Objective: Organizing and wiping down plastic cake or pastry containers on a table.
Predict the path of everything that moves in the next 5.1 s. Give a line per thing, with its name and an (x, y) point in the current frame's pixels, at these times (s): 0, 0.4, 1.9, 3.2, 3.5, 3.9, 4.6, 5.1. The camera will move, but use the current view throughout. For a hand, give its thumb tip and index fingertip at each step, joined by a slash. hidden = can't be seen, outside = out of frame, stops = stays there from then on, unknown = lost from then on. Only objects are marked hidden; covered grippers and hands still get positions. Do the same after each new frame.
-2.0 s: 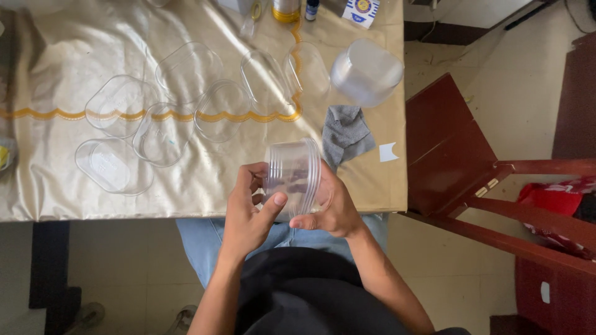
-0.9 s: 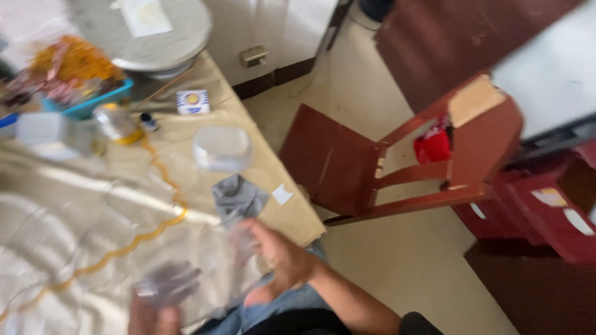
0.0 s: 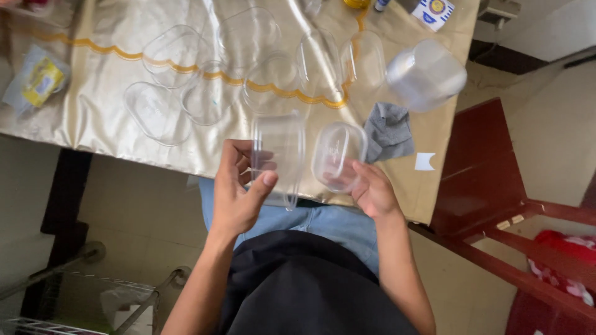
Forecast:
clear oval plastic container: (277, 160) (298, 163) (226, 144) (81, 2) stops
clear oval plastic container: (282, 161) (301, 165) (276, 160) (231, 90) stops
clear oval plastic container: (339, 156) (348, 154) (348, 159) (348, 159) (348, 159) (348, 159) (286, 157) (192, 125)
clear oval plastic container: (341, 157) (349, 155) (348, 158) (348, 158) (348, 158) (348, 158) (287, 156) (193, 124)
clear oval plastic container: (157, 113) (157, 113) (157, 113) (157, 113) (122, 86) (112, 65) stops
left hand: (277, 176)/(259, 152) (294, 175)/(274, 152) (250, 154)/(218, 118) (204, 139)/(108, 109) (192, 114)/(101, 76) (197, 111)/(147, 87) (200, 144)/(188, 130) (206, 147)/(179, 129)
right hand: (362, 167)/(342, 156) (367, 173)/(368, 161) (297, 168)/(288, 166) (213, 122)/(216, 102) (242, 138)/(240, 129) (363, 176)/(384, 156) (293, 180)/(297, 133) (227, 132)/(229, 98)

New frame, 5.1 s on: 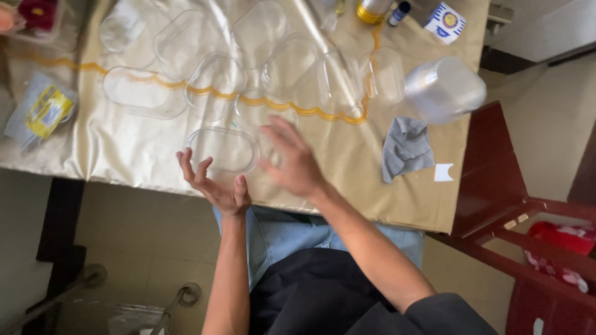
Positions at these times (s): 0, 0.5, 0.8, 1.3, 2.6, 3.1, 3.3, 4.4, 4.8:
clear oval plastic container: (222, 154) (225, 155) (222, 154) (319, 204) (338, 198) (338, 199) (339, 201) (205, 185) (157, 148)
clear oval plastic container: (223, 153) (225, 154) (223, 153) (323, 203) (340, 197) (341, 198) (342, 200) (423, 197) (412, 183)
left hand: (238, 177)/(209, 159) (270, 161)/(194, 141) (258, 159)/(195, 142) (344, 264)/(299, 191) (332, 194)/(315, 153) (336, 199)/(317, 157) (337, 202)/(318, 159) (200, 177)/(166, 153) (174, 149)/(150, 118)
right hand: (260, 161)/(264, 128) (383, 125)/(388, 121) (376, 164)/(379, 160) (376, 219)/(345, 231) (364, 221)/(350, 221) (356, 222)/(347, 220) (355, 225)/(351, 224) (463, 204)/(450, 206) (451, 190)/(440, 191)

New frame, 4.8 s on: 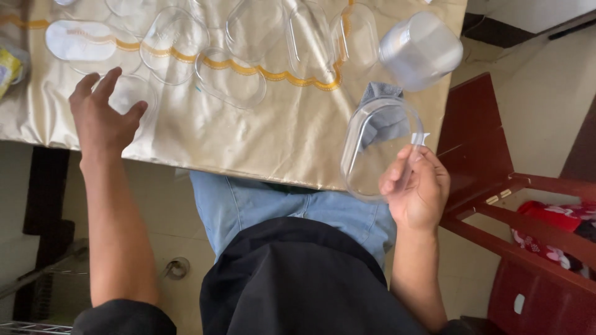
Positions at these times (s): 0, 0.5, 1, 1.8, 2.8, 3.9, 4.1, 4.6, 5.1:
clear oval plastic container: (382, 148) (323, 151) (316, 148) (174, 110) (173, 103) stops
clear oval plastic container: (355, 38) (355, 38) (355, 38) (355, 38) (340, 23) (346, 32) (346, 31) (330, 53) (286, 52)
left hand: (144, 110)/(117, 76) (341, 196)/(324, 136) (330, 191)/(276, 120) (198, 127)/(143, 91) (209, 125)/(147, 104) (209, 127)/(149, 106) stops
right hand: (420, 155)/(408, 155) (352, 163)/(342, 162) (351, 167)/(336, 166) (365, 114)/(383, 92) (332, 66)/(380, 13) (337, 62)/(354, 42) (339, 64)/(356, 45) (326, 89)/(340, 68) (280, 91)/(285, 62)

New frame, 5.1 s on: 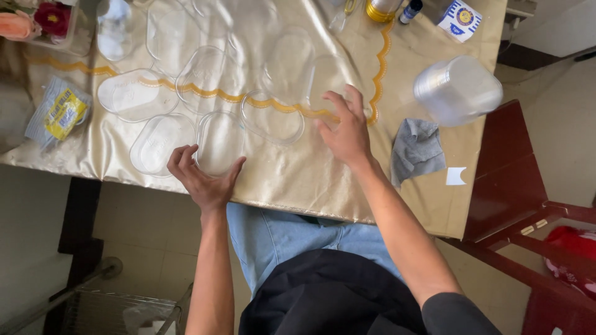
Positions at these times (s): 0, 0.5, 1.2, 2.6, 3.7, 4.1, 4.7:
stack of clear plastic containers: (457, 90) (454, 85) (476, 136) (289, 196) (302, 207) (366, 203) (230, 215)
clear oval plastic container: hidden hidden hidden outside (453, 61) stops
left hand: (246, 160)/(195, 147) (242, 157)/(190, 148) (351, 223)/(310, 151) (309, 241)/(270, 158) (316, 238)/(281, 180) (391, 241)/(346, 167) (242, 251)/(234, 192)
right hand: (317, 124)/(324, 97) (432, 102)/(500, 51) (504, 175)/(506, 116) outside/(576, 152) (423, 140)/(425, 117) (410, 214)/(394, 174) (569, 190)/(459, 161)

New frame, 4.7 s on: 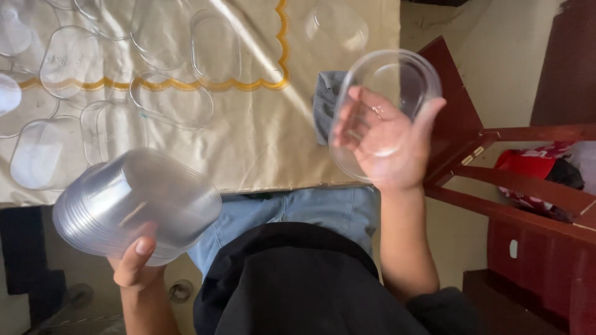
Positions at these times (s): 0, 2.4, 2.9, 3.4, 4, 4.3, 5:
stack of clear plastic containers: (137, 207) (243, 179) (289, 142) (288, 146) (296, 149) (296, 149) (275, 155)
clear oval plastic container: (386, 115) (255, 3) stops
left hand: (147, 239)/(135, 182) (237, 207)/(222, 133) (301, 178)/(256, 105) (306, 179)/(253, 107) (315, 185)/(259, 108) (318, 189)/(258, 109) (291, 189)/(240, 120)
right hand: (446, 104)/(353, 100) (557, 277)/(526, 212) (326, 151)/(322, 100) (321, 143)/(315, 101) (332, 149)/(325, 103) (336, 152)/(330, 101) (400, 128)/(382, 85)

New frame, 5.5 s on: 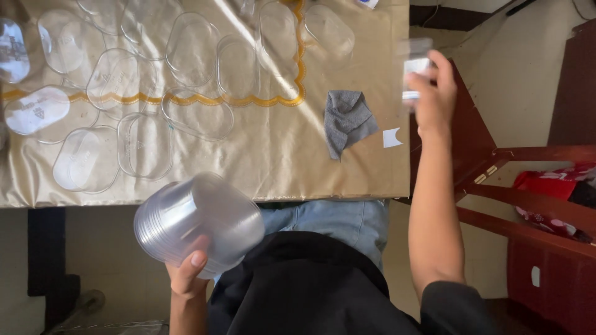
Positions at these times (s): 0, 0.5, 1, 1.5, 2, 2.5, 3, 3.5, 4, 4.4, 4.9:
stack of clear plastic containers: (198, 224) (204, 233) (211, 232) (211, 232) (202, 242) (164, 265) (177, 251) (176, 257) (212, 198) (305, 177) (314, 184)
clear oval plastic container: (417, 72) (342, 67) (393, 46) (401, 45) (339, 12) outside outside outside hidden hidden hidden
left hand: (197, 254)/(193, 209) (206, 262)/(182, 203) (210, 261)/(187, 202) (210, 257)/(187, 199) (194, 272)/(176, 202) (153, 293)/(138, 232) (166, 279)/(153, 215) (170, 281)/(150, 223) (220, 211)/(193, 180) (311, 206)/(270, 143) (328, 217)/(282, 148)
right hand: (410, 79)/(429, 54) (339, 90)/(346, 38) (383, 70)/(415, 22) (391, 66)/(427, 23) (337, 15)/(363, 5) outside (218, 17)/outside (200, 24)/(217, 14) (257, 155)/(252, 123) (332, 179)/(330, 139) (347, 183)/(340, 139)

